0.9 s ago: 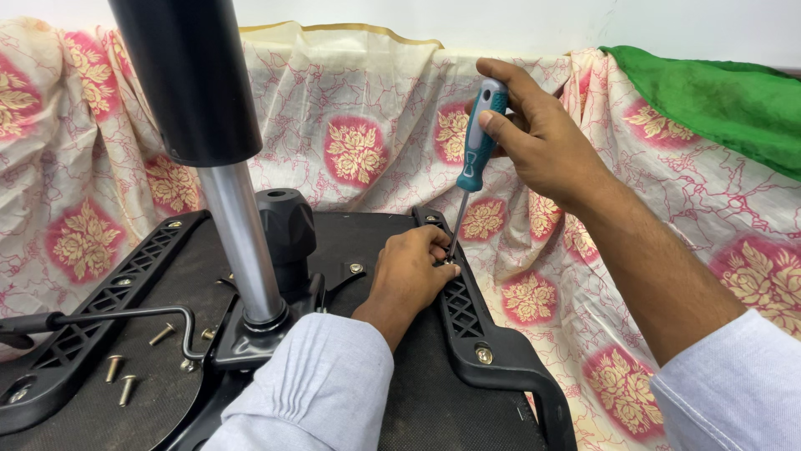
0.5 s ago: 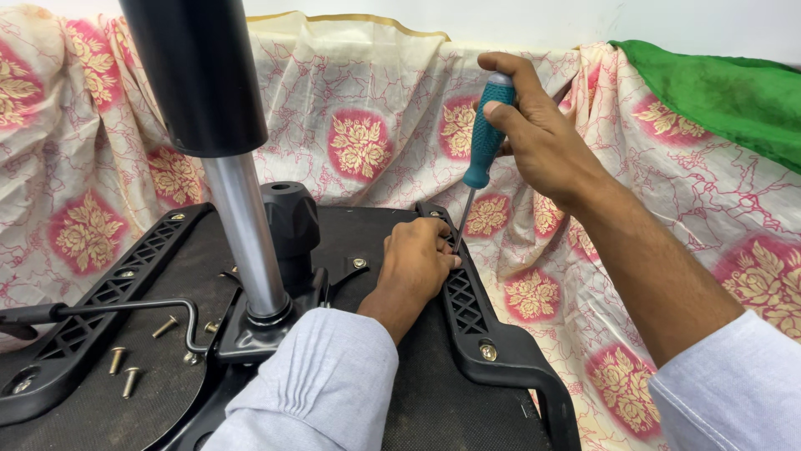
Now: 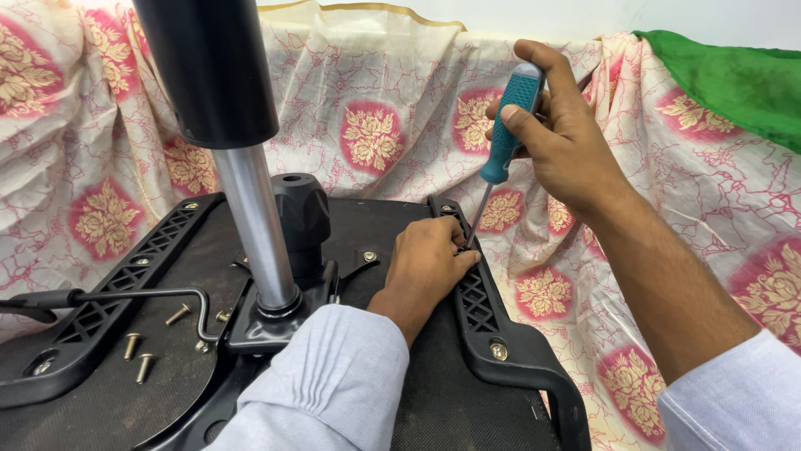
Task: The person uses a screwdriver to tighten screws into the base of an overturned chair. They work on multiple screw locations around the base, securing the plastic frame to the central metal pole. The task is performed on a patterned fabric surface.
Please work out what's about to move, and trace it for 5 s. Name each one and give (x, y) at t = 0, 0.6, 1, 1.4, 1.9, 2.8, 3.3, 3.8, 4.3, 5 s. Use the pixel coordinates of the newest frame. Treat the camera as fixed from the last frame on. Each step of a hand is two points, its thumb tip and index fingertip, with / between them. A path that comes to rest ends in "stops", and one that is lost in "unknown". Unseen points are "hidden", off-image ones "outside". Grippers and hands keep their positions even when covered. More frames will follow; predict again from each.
teal-handled screwdriver: (499, 157) (500, 155) (506, 157) (530, 162) (570, 188) (480, 225) (434, 242) (433, 242) (435, 242) (443, 251)
long metal screw: (466, 248) hidden hidden hidden hidden (375, 361) (201, 264) (182, 312) stops
long metal screw: (224, 317) (224, 317) (224, 317) (224, 317) (224, 317) (224, 317) (224, 317) (224, 317) (216, 292) (205, 256)
left hand: (474, 260)/(458, 243) (468, 253)/(454, 241) (468, 255)/(456, 246) (470, 245)/(455, 243) (471, 259)/(465, 250) (382, 329)/(354, 331) (211, 246)/(196, 249) (229, 282)/(205, 288) (216, 306)/(215, 288) (187, 252)/(199, 269)
right hand: (506, 113)/(519, 49) (507, 122)/(524, 55) (518, 125)/(536, 59) (551, 122)/(588, 71) (606, 152)/(646, 123) (520, 183)/(527, 168) (462, 196)/(476, 168) (458, 201)/(473, 171) (464, 197)/(478, 172) (470, 209)/(485, 182)

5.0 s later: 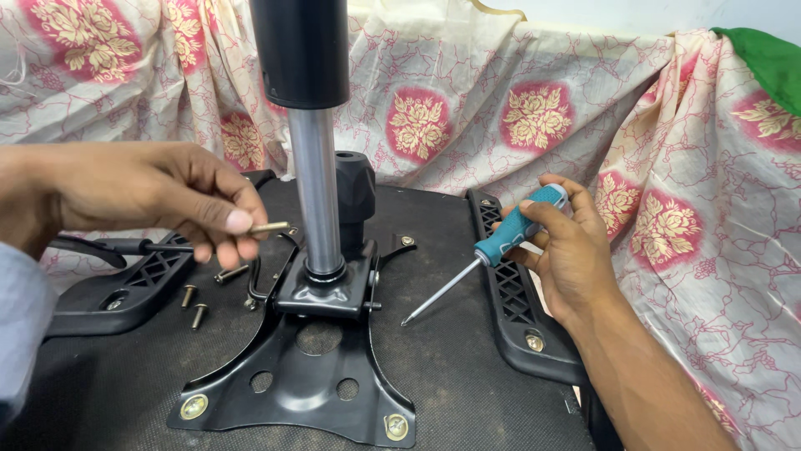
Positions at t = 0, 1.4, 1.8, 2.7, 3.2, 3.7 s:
teal-handled screwdriver: (493, 248) (610, 266) (604, 264) (612, 185) (609, 178) (569, 161)
long metal screw: (267, 228) (515, 248) (515, 250) (514, 255) (515, 256) hidden
left hand: (252, 222)/(259, 240) (514, 249)/(518, 234) (513, 259)/(517, 247) (511, 262)/(510, 225) (513, 261)/(520, 243) (527, 262)/(523, 234)
right hand: (527, 207)/(544, 181) (658, 236)/(673, 224) (651, 232)/(669, 217) (646, 143)/(699, 106) (637, 133)/(689, 91) (606, 123)/(607, 52)

